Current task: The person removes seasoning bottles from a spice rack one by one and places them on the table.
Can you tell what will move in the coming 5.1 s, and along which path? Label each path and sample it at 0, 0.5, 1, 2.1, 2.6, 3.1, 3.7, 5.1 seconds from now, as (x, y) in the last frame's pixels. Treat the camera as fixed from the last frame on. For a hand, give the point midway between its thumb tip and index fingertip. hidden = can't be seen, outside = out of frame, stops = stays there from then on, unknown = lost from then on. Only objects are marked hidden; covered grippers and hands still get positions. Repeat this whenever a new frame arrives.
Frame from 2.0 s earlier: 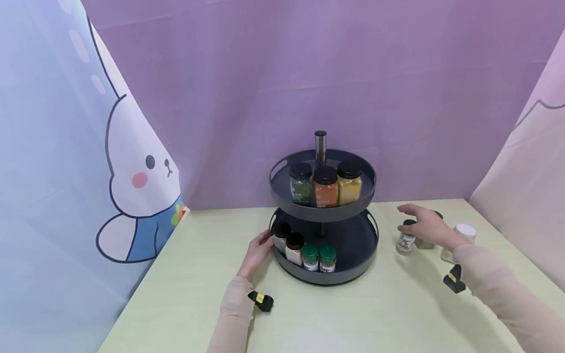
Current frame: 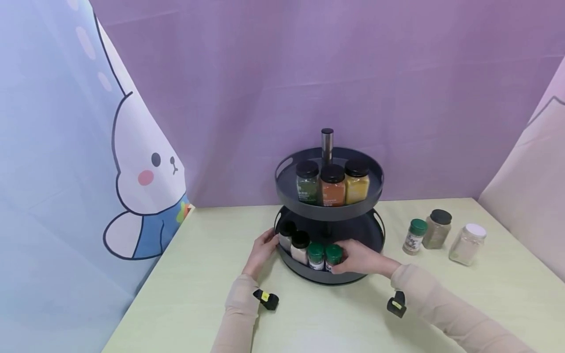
green-capped bottle of reddish seasoning: (334, 258) (333, 258) (334, 258) (341, 249) (357, 241) (384, 236) (428, 244) hidden
right hand: (327, 264) (327, 270) (327, 271) (334, 258) (349, 248) (375, 243) (417, 242) unknown

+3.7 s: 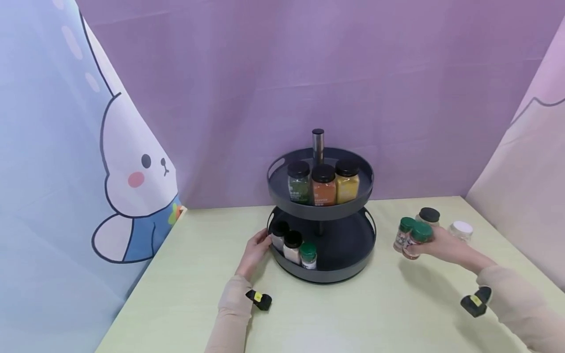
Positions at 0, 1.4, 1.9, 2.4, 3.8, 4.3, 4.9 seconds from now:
green-capped bottle of reddish seasoning: (418, 241) hidden hidden (433, 249) stops
left hand: (268, 232) (267, 232) (268, 232) (267, 232) (256, 235) (256, 241) (265, 238)

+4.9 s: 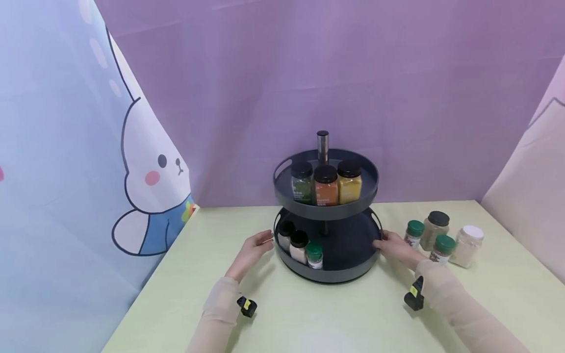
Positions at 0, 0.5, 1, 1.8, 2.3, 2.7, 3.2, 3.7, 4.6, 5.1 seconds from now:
black-capped bottle of gray seasoning: (286, 235) (286, 235) (286, 235) (285, 235) (284, 234) (285, 229) (282, 223) (262, 218) (239, 230) (236, 234)
left hand: (270, 237) (281, 232) (286, 238) (288, 240) (288, 239) (289, 236) (286, 222) (265, 219) (240, 231) (236, 235)

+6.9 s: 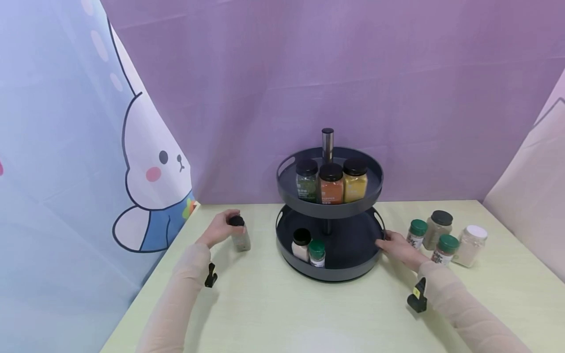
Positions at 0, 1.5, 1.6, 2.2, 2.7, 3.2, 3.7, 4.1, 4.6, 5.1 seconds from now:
black-capped bottle of pale pink salt: (301, 245) (302, 245) (301, 245) (301, 245) (301, 245) (298, 239) (296, 233) (293, 230) (284, 227) (269, 230)
left hand: (240, 220) (302, 247) (303, 247) (306, 249) (306, 248) (304, 239) (302, 233) (298, 226) (288, 225) (273, 228)

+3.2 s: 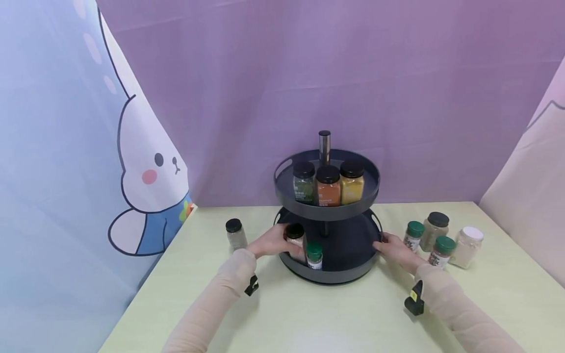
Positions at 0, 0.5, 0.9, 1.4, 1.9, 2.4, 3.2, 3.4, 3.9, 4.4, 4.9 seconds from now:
black-capped bottle of pale pink salt: (296, 241) (294, 235) (290, 232) (281, 229) (266, 232) (244, 236) (224, 246) (222, 248) (219, 251) stops
left hand: (301, 241) (299, 235) (295, 228) (285, 227) (270, 230) (247, 233) (226, 244) (224, 244) (222, 246) stops

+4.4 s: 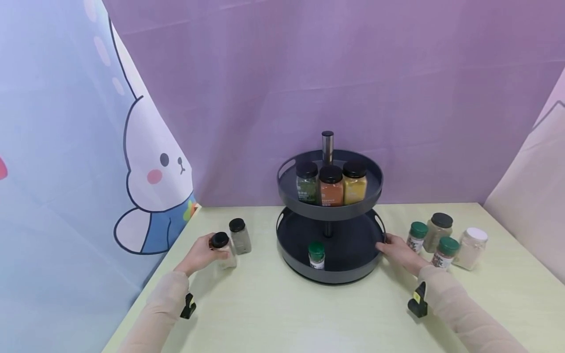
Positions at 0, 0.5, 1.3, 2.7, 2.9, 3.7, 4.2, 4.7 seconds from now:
left hand: (225, 248) (225, 250) (224, 250) (238, 233) (249, 233) (298, 249) (317, 252) (321, 255)

